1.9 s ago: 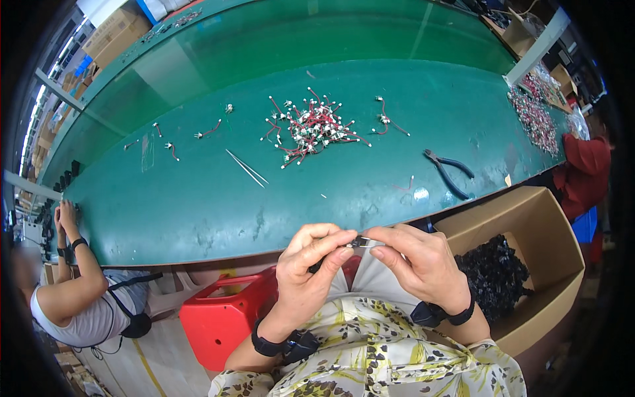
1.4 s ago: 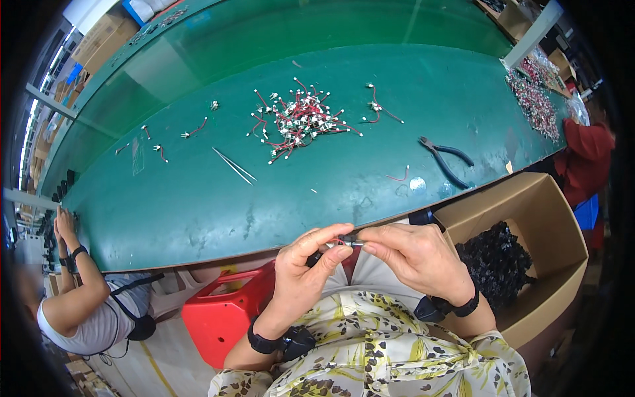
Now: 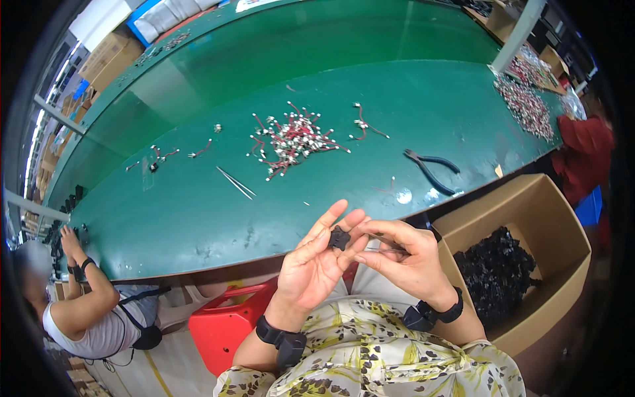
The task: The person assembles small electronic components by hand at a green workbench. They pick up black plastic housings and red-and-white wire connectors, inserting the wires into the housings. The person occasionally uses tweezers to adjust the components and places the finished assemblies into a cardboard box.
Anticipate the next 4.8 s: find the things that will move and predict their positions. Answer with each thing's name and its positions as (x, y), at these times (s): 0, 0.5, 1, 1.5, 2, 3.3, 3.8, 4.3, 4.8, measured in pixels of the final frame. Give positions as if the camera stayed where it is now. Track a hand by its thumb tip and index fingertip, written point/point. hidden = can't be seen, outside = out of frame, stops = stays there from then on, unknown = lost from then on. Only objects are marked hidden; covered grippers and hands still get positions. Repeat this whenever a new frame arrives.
metal tweezers: (387, 241) (384, 252) (394, 119) (372, 92) (392, 233) (403, 260) (402, 265) (394, 265) (385, 261)
black plastic housing: (339, 238) (354, 248) (343, 222) (343, 212) (337, 230) (354, 244) (353, 246) (353, 249) (355, 254)
red-wired white connector: (358, 108) (358, 108) (358, 108) (355, 91) (362, 237) (372, 247) (372, 251) (368, 253) (365, 258)
left hand: (323, 230)/(341, 204) (332, 231)/(366, 233) (340, 232)/(350, 207) (347, 223)/(345, 196) (349, 244)/(333, 209) (350, 258)/(352, 231) (349, 254)/(350, 223) (355, 266)/(351, 235) (358, 272)/(353, 244)
right hand: (363, 258)/(364, 226) (369, 264)/(361, 234) (385, 127)/(389, 122) (366, 96)/(371, 96) (367, 243)/(369, 235) (384, 257)/(384, 245) (383, 263)/(382, 248) (381, 264)/(379, 249) (382, 267)/(380, 255)

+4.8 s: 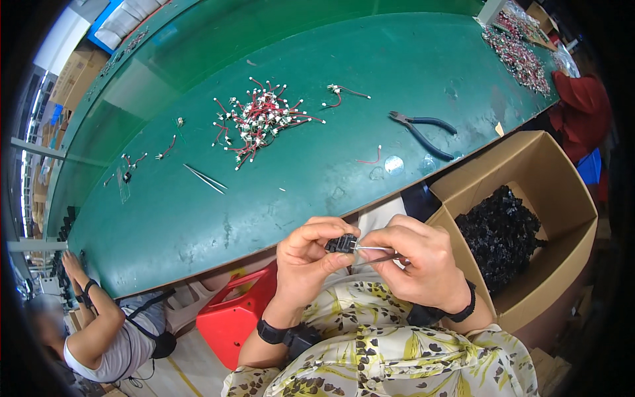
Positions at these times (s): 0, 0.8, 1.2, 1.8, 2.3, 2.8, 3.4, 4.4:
metal tweezers: (379, 249) (377, 259) (382, 255) (394, 255) (408, 248) (369, 248) (366, 237) (376, 240)
black plastic housing: (343, 243) (345, 241) (345, 247) (365, 249) (359, 250) (354, 243) (350, 230) (348, 235)
red-wired white connector: (356, 245) (352, 249) (354, 255) (371, 252) (375, 265) (377, 255) (374, 240) (365, 242)
left hand: (351, 262)/(339, 232) (341, 254)/(344, 228) (337, 262)/(345, 218) (338, 249)/(341, 215) (356, 258)/(361, 232) (355, 255)/(358, 231) (355, 243)/(355, 224) (354, 250)/(348, 228)
right hand: (377, 255)/(372, 243) (374, 256)/(363, 244) (363, 263)/(356, 241) (382, 259)/(376, 234) (396, 257)/(388, 226) (389, 254)/(381, 241) (380, 247)/(372, 226) (374, 246)/(370, 229)

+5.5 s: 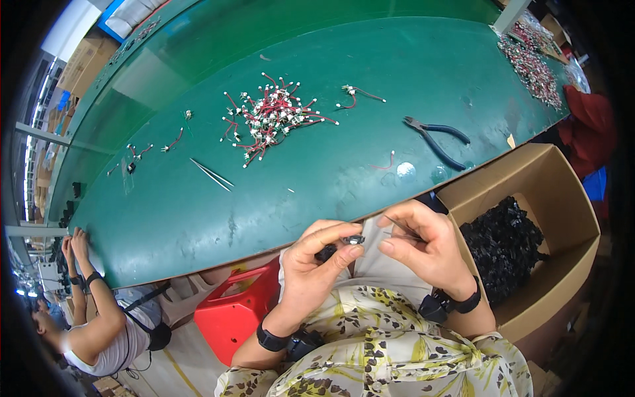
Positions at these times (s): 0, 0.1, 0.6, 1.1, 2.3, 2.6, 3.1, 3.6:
metal tweezers: (402, 229) (389, 241) (398, 243) (372, 242) (384, 231) (359, 250) (357, 235) (374, 229)
black plastic housing: (354, 239) (356, 248) (354, 243) (357, 245) (212, 208) (136, 224) stops
black plastic housing: hidden hidden hidden hidden hidden (215, 235) (329, 233) (339, 230)
red-wired white connector: (354, 241) hidden hidden hidden hidden (131, 220) stops
left hand: (361, 253)/(355, 223) (364, 259)/(359, 231) (350, 253)/(352, 234) (360, 258)/(363, 231) (217, 216)/(200, 196) (193, 214)/(210, 191) (300, 210)/(337, 189) (332, 238)/(343, 207)
right hand: (383, 243)/(382, 228) (370, 249)/(367, 234) (379, 253)/(381, 234) (377, 250)/(378, 239) (372, 239)/(369, 221) (348, 262)/(343, 238) (346, 246)/(340, 211) (361, 244)/(349, 209)

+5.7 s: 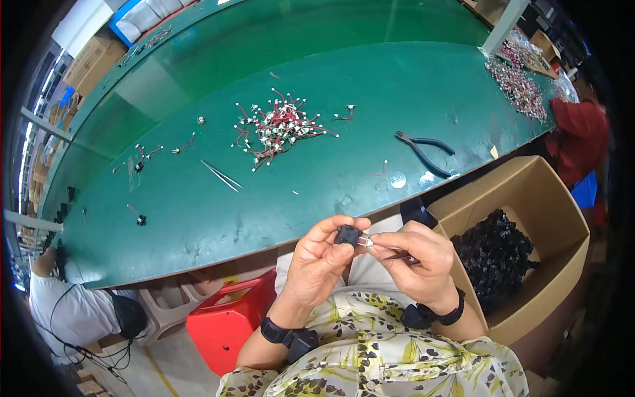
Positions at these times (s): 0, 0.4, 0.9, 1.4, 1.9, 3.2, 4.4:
metal tweezers: (397, 256) (394, 253) (389, 253) (389, 255) (378, 258) (400, 251) (371, 248)
black plastic housing: (347, 236) (358, 235) (357, 244) (354, 240) (352, 240) (364, 248) (359, 239)
red-wired white connector: (367, 242) (371, 237) (370, 243) (365, 245) (359, 248) (374, 265) (372, 248)
left hand: (347, 251)/(350, 218) (361, 253)/(360, 222) (362, 258)/(368, 230) (353, 253)/(360, 227) (352, 253)/(362, 231) (363, 263)/(365, 236) (364, 255)/(363, 232)
right hand: (380, 251)/(378, 237) (382, 249)/(381, 237) (380, 252)/(380, 244) (374, 250)/(374, 240) (374, 255)/(366, 242) (392, 257)/(386, 233) (379, 254)/(372, 241)

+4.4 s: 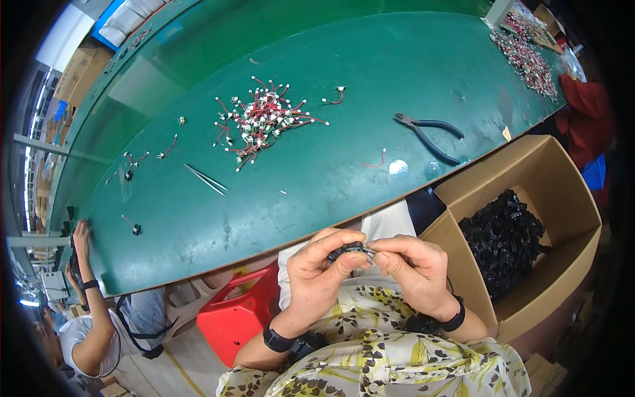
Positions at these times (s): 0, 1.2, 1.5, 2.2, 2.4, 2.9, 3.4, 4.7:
metal tweezers: (369, 252) (364, 232) (366, 242) (359, 238) (357, 237) (353, 234) (375, 226) (340, 105)
black plastic housing: (352, 248) (352, 230) (345, 237) (335, 248) (335, 245) (304, 230) (124, 201) (124, 201)
black plastic housing: hidden hidden hidden hidden hidden hidden (276, 231) (322, 199)
red-wired white connector: (368, 258) hidden hidden hidden hidden hidden (128, 206) (128, 206)
left hand: (361, 260)/(360, 235) (359, 244)/(350, 214) (351, 252)/(341, 224) (337, 257)/(330, 231) (341, 261)/(329, 228) (293, 238)/(292, 214) (246, 220)/(280, 191) (315, 207)/(327, 181)
right hand: (378, 259)/(370, 244) (373, 238)/(369, 223) (369, 250)/(363, 230) (349, 244)/(336, 238) (349, 240)/(336, 242) (359, 246)/(348, 232) (351, 244)/(349, 217) (360, 100)/(347, 96)

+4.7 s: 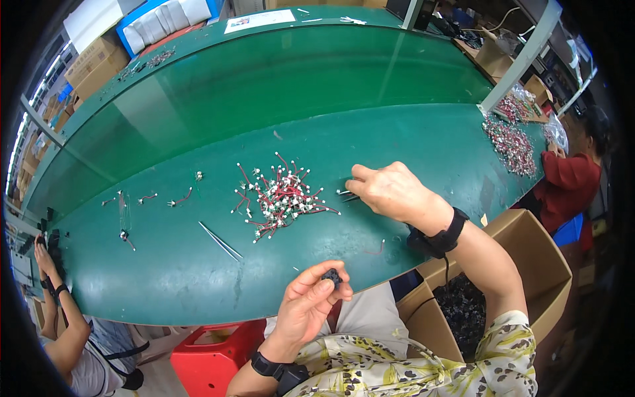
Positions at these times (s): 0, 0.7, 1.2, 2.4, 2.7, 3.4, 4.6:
metal tweezers: (349, 195) (389, 292) (391, 326) (378, 319) (378, 319) (389, 330) (397, 318)
black plastic housing: (331, 278) (346, 289) (353, 316) (353, 315) (349, 313) (356, 317) (357, 315)
red-wired white connector: hidden (372, 290) (371, 318) (362, 313) (361, 313) (370, 319) (364, 314)
left hand: (326, 284)/(336, 263) (357, 299)/(351, 273) (359, 331)/(361, 301) (356, 326)/(364, 299) (356, 327)/(360, 298) (357, 333)/(359, 306) (354, 325)/(359, 300)
right hand: (367, 192)/(357, 187) (373, 293)/(375, 281) (374, 322)/(377, 314) (369, 319)/(373, 312) (368, 317)/(367, 309) (364, 324)/(370, 317) (371, 326)/(376, 304)

